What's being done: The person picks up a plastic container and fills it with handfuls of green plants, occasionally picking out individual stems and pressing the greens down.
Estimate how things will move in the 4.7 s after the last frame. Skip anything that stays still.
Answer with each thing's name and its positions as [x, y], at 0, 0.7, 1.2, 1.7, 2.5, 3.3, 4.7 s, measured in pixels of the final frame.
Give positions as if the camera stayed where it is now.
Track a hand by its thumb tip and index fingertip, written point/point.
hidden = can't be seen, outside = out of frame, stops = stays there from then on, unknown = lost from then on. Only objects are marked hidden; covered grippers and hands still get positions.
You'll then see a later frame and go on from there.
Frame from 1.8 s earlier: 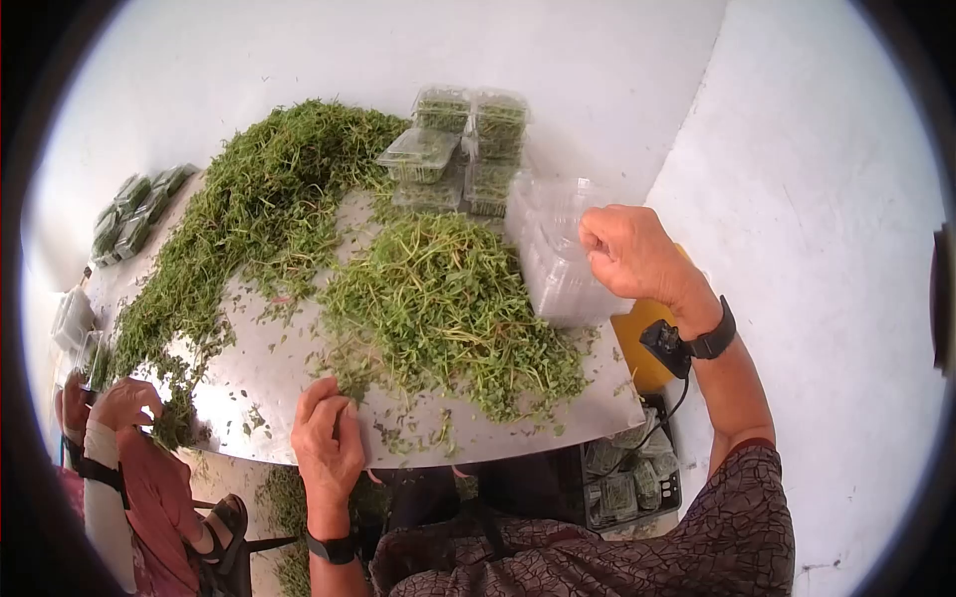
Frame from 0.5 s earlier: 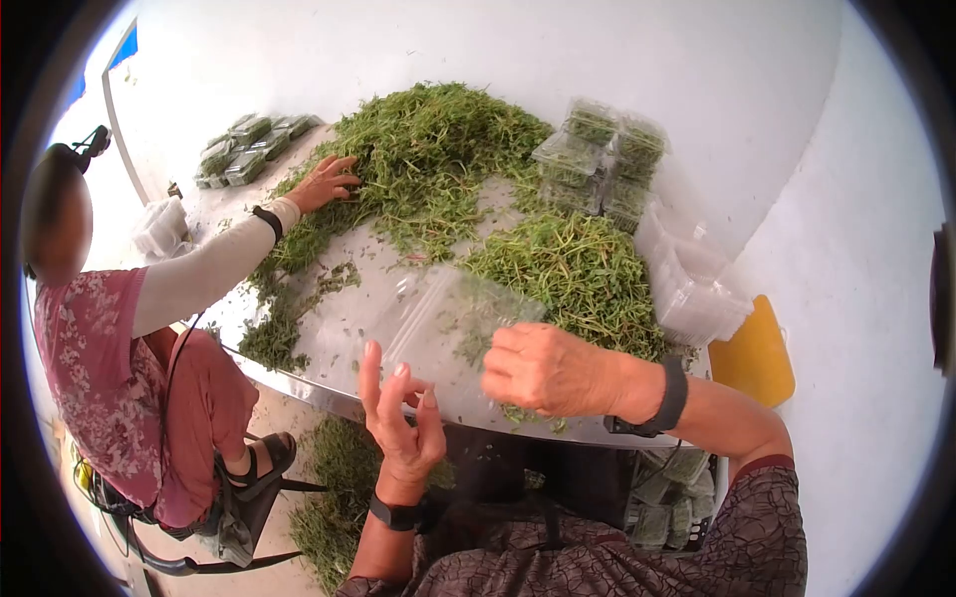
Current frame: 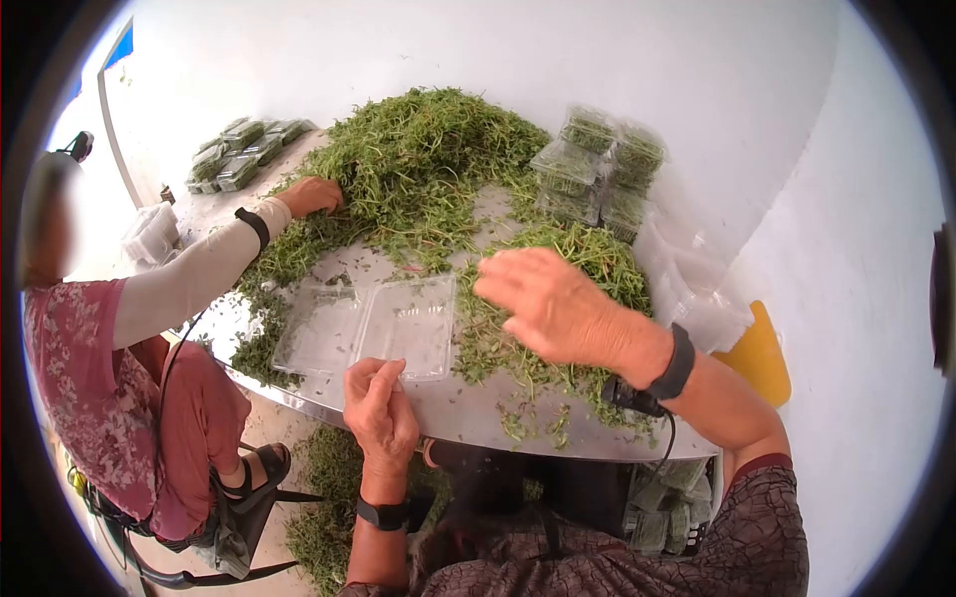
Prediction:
clear plastic clamshell container: [367, 328] [365, 324] [379, 323] [401, 328] [398, 327] [395, 325] [426, 333]
handful of green sprigs: hidden [554, 271] [624, 251] [623, 245] [622, 235] [442, 343] [442, 343]
left hand: [394, 385]/[402, 364] [389, 383]/[401, 355] [387, 384]/[403, 362] [402, 392]/[417, 370] [403, 392]/[417, 371] [402, 390]/[421, 368] [472, 415]/[437, 391]
right hand: [511, 329]/[483, 294] [569, 275]/[550, 269] [613, 259]/[606, 246] [593, 299]/[588, 257] [629, 232]/[622, 229] [519, 383]/[517, 368] [529, 419]/[527, 413]

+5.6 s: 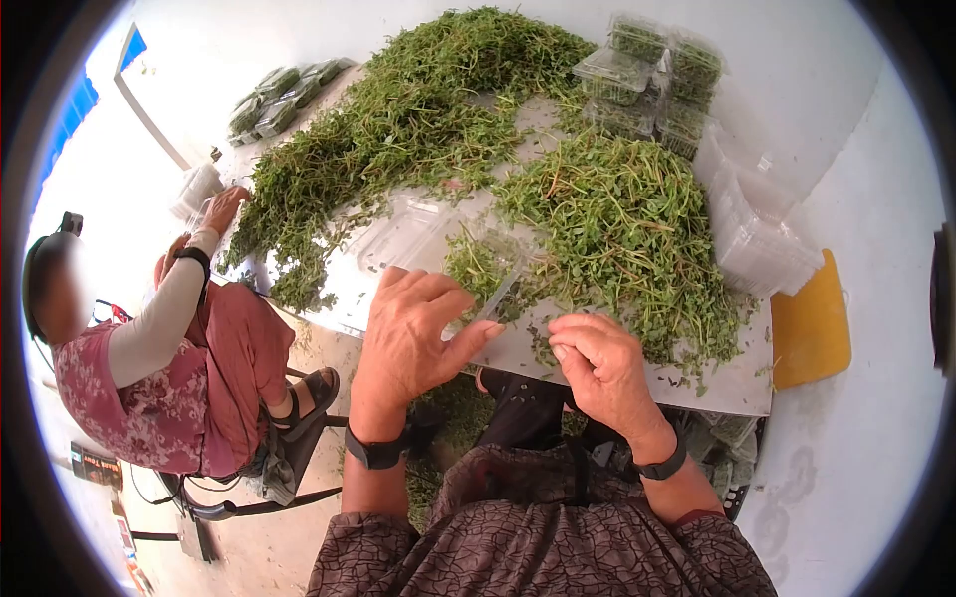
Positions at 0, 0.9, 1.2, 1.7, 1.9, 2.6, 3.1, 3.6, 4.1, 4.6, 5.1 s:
clear plastic clamshell container: [441, 254] [440, 256] [415, 253] [424, 266] [432, 275] [404, 273] [400, 265] [412, 246] [410, 247] stops
handful of green sprigs: [475, 266] [477, 268] [463, 257] [445, 254] stops
handful of green sprigs: hidden hidden hidden hidden hidden hidden hidden hidden [649, 131] [659, 142] [671, 125]
left hand: [493, 332]/[466, 305] [504, 349]/[473, 308] [492, 349]/[469, 310] [470, 369]/[448, 318] [430, 373]/[424, 325] [453, 335]/[461, 304] [417, 319]/[430, 293] [414, 302]/[423, 278] [416, 304]/[424, 279] [416, 301]/[424, 282] [415, 311]/[425, 283]
right hand: [561, 348]/[557, 342] [558, 341]/[553, 316] [455, 302]/[457, 277] [491, 310]/[491, 286] [524, 326]/[514, 289] [486, 349]/[471, 310] [531, 294]/[517, 254] [639, 159]/[657, 147] [660, 137]/[659, 136] [671, 140]/[676, 145] [661, 185]/[670, 186]

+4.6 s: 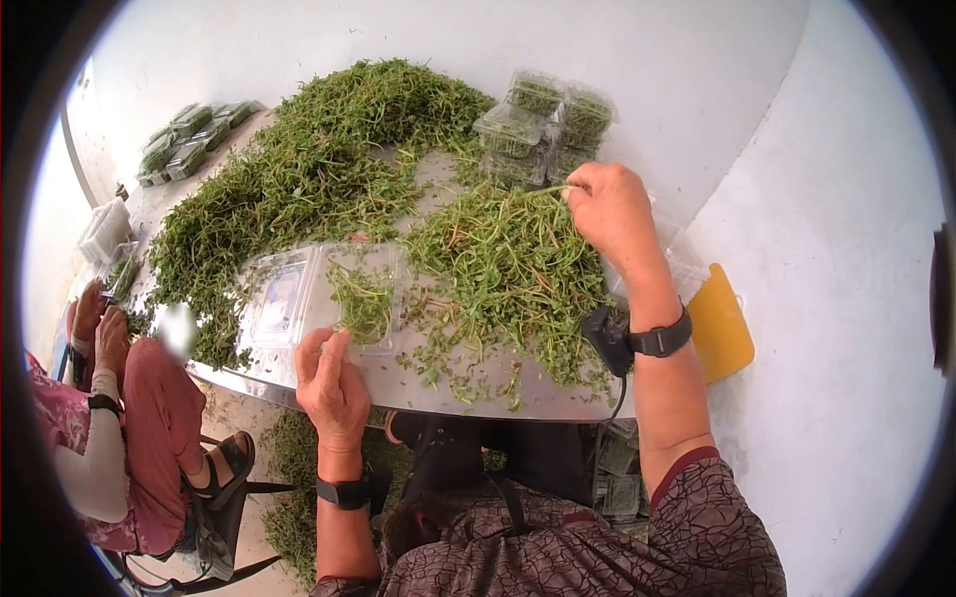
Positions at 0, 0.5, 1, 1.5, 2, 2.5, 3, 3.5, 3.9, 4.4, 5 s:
clear plastic clamshell container: [324, 300] [321, 300] [319, 302] [316, 302] [317, 304] [319, 308] [335, 325] [346, 312] [349, 307] [350, 298] [350, 321]
handful of green sprigs: [556, 191] [567, 176] [578, 161] [502, 135] [355, 298] hidden hidden hidden hidden hidden hidden
left hand: [335, 353]/[343, 333] [335, 363]/[344, 333] [335, 363]/[344, 333] [335, 362]/[343, 333] [338, 361]/[344, 333] [334, 372]/[344, 349] [349, 407]/[335, 362] [411, 388]/[377, 340] [411, 362]/[388, 339] [414, 347]/[395, 339] [339, 350]/[347, 319]
right hand: [566, 189]/[570, 192] [555, 229]/[563, 229] [589, 182]/[588, 187] [531, 135]/[520, 143] [393, 264]/[395, 262] [400, 378]/[383, 344] [404, 427]/[377, 399] [424, 417]/[401, 393] [423, 412]/[404, 398] [425, 417]/[406, 403] [425, 415]/[407, 407]

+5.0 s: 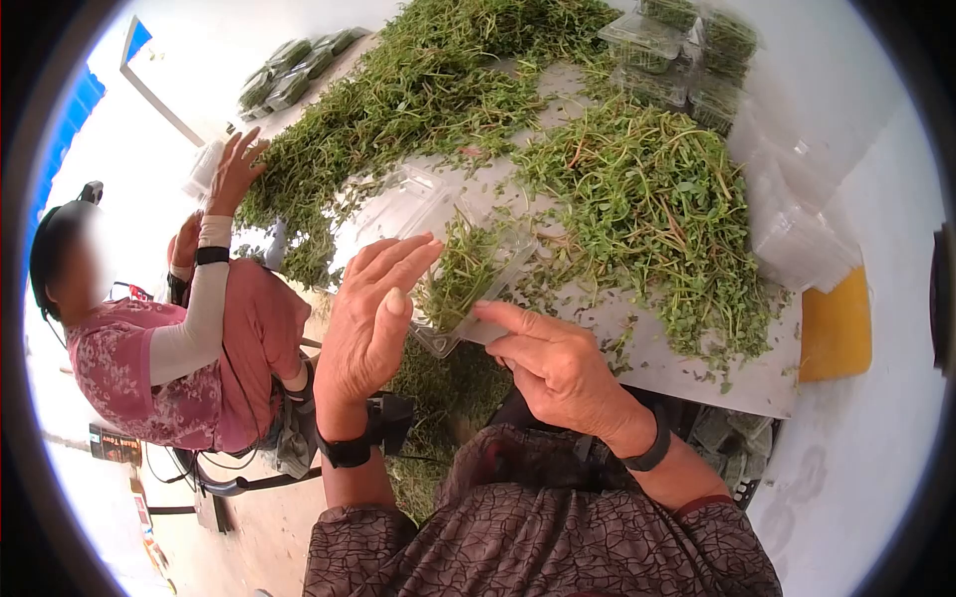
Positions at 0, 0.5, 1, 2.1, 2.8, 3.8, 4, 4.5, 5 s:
clear plastic clamshell container: [441, 246] [438, 241] [439, 226] [444, 240] [446, 231] [450, 232] [451, 234] [445, 231] [441, 230]
green plant stem: hidden hidden hidden hidden hidden hidden hidden [714, 189] [662, 133]
left hand: [409, 286]/[435, 246] [452, 321]/[449, 293] [480, 288]/[477, 266] [449, 304]/[460, 278] [462, 310]/[460, 272] [446, 299]/[456, 274] [449, 299]/[455, 276] stops
right hand: [513, 360]/[492, 350] [515, 360]/[498, 354] [514, 361]/[491, 351] [623, 301]/[619, 267] [485, 313]/[495, 296] [708, 207]/[707, 212] [700, 235]/[700, 230] [683, 236]/[690, 240] [675, 160]/[664, 166]

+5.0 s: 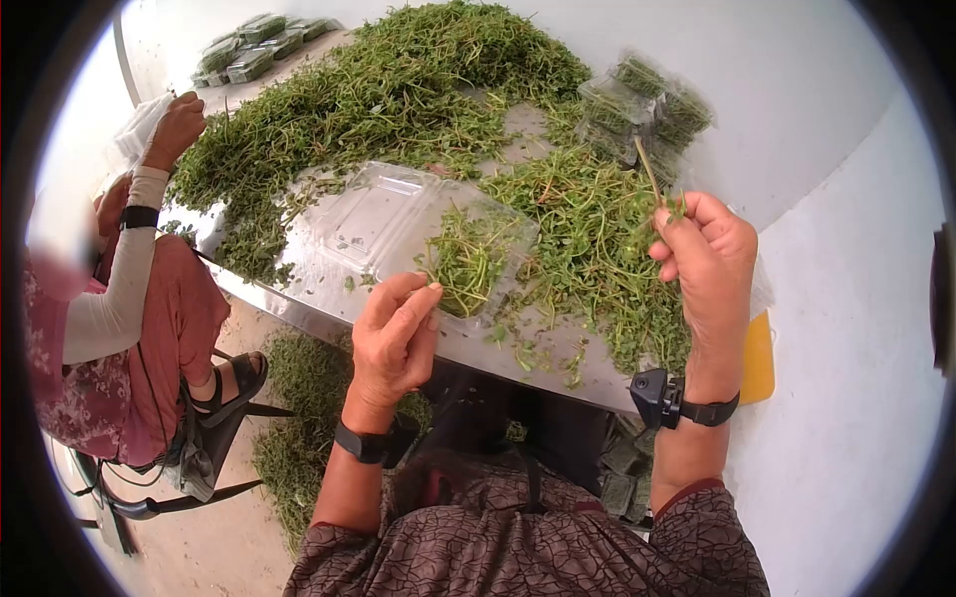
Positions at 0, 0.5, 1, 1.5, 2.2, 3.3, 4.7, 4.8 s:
clear plastic clamshell container: [424, 239] [417, 240] [416, 232] [424, 238] [424, 241] [420, 241] [437, 256] [435, 256]
left hand: [423, 313]/[436, 288] [421, 317]/[416, 272] [419, 314]/[413, 274] [414, 318]/[421, 278] [410, 314]/[421, 279] [419, 319]/[426, 283] [383, 317]/[392, 296] [385, 310]/[389, 286]
right hand: [663, 212]/[652, 216] [512, 245]/[501, 242] [473, 292]/[473, 267] [507, 262]/[520, 259] [660, 236]/[664, 237] [523, 251]/[525, 231] [488, 360]/[472, 320] [488, 360]/[471, 320]

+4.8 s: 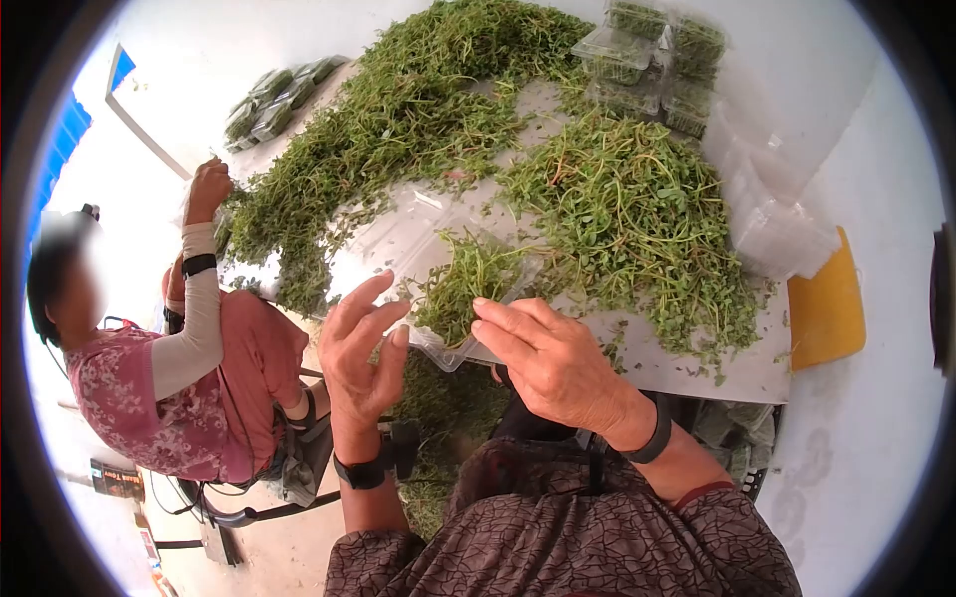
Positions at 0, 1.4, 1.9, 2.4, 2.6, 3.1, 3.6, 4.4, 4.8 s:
clear plastic clamshell container: [439, 269] [447, 245] [448, 250] [450, 244] [450, 245] [449, 252] [444, 249] [445, 239] [447, 251]
left hand: [399, 327]/[402, 305] [476, 306]/[492, 271] [443, 284]/[471, 261] [489, 283]/[505, 273] [465, 289]/[485, 263] [476, 291]/[492, 279] [468, 280]/[492, 274] [511, 281]/[508, 266] [571, 287]/[555, 274]
right hand: [512, 357]/[482, 322] [510, 365]/[481, 329] [515, 366]/[479, 330] [513, 365]/[477, 328] [512, 362]/[480, 329] [514, 362]/[477, 323] [513, 359]/[472, 323] [515, 363]/[480, 334] [517, 366]/[492, 349]

